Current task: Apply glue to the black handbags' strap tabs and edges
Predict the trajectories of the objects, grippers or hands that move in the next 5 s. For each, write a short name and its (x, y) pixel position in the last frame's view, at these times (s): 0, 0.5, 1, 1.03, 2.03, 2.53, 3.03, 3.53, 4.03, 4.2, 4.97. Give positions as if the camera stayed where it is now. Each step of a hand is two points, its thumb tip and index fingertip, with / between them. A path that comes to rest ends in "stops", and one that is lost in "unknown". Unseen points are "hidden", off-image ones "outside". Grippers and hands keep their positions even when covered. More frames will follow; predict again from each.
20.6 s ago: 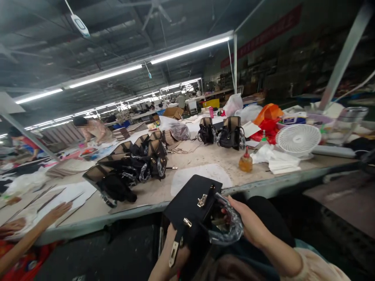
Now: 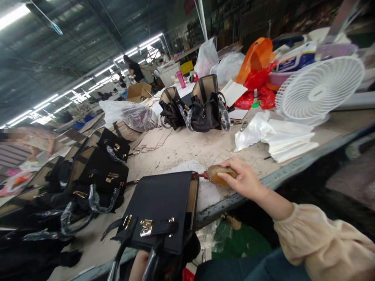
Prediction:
black handbag with gold clasp: hidden (151, 219) (148, 217) (149, 216) (162, 180) (166, 175) (167, 173) stops
amber glue bottle with red nozzle: (219, 175) (215, 184) (218, 186) (218, 186) (217, 178) (217, 176) (219, 165) (219, 168) (219, 171) (222, 164) (221, 171)
right hand: (220, 173)/(222, 169) (217, 182)/(215, 179) (216, 181)/(218, 177) (217, 181)/(218, 177) (218, 177)/(217, 173) (219, 177)/(214, 175) (223, 168)/(217, 164) (222, 168)/(219, 165) (221, 168)/(220, 165) (223, 164)/(222, 159) (222, 168)/(221, 165)

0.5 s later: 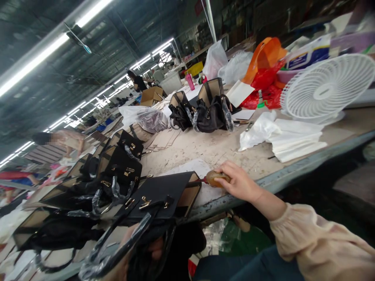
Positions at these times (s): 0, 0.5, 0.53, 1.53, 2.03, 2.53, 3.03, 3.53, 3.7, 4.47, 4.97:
black handbag with gold clasp: (159, 205) (157, 201) (158, 201) (169, 174) (172, 169) (173, 168) (174, 166) (173, 167) (173, 167) (173, 167) (160, 178)
amber glue bottle with red nozzle: (216, 179) (218, 181) (218, 181) (218, 174) (218, 172) (220, 163) (220, 165) (221, 168) (223, 161) (223, 168) (246, 154)
left hand: (145, 225)/(152, 222) (151, 209)/(147, 214) (151, 208)/(147, 213) (159, 174)/(159, 177) (162, 167)/(163, 170) unknown
right hand: (218, 178)/(216, 175) (217, 177)/(218, 174) (217, 177)/(218, 174) (219, 173)/(218, 170) (220, 174)/(215, 172) (223, 165)/(218, 162) (223, 166)/(220, 163) (222, 166)/(222, 163) (225, 162)/(224, 158) (224, 166)/(223, 163) (251, 146)/(241, 149)

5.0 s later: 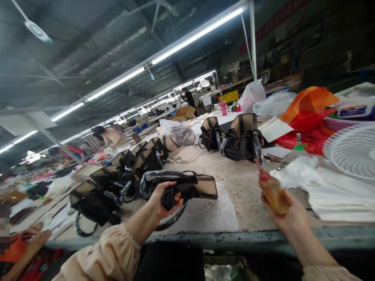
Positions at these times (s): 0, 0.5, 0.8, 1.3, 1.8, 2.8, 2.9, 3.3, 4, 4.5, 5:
black handbag with gold clasp: (185, 188) (172, 197) (166, 205) (164, 206) (163, 208) (162, 208) (166, 206) (172, 206) (168, 207) (165, 210) (165, 212)
amber glue bottle with red nozzle: (273, 194) (259, 189) (254, 193) (250, 194) (250, 194) (250, 194) (250, 194) (250, 194) (224, 191) (201, 193) (199, 194)
left hand: (175, 183)/(176, 188) (162, 192)/(162, 195) (163, 197)/(166, 199) unknown
right hand: (280, 187)/(269, 187) (253, 194)/(258, 192) (249, 198)/(257, 196) (190, 242)/(191, 206) (180, 207)/(172, 202) (177, 194)/(168, 169) (189, 188)/(183, 164) (252, 203)/(269, 184) (237, 200)/(222, 185) (211, 202)/(194, 200) (208, 203)/(192, 199)

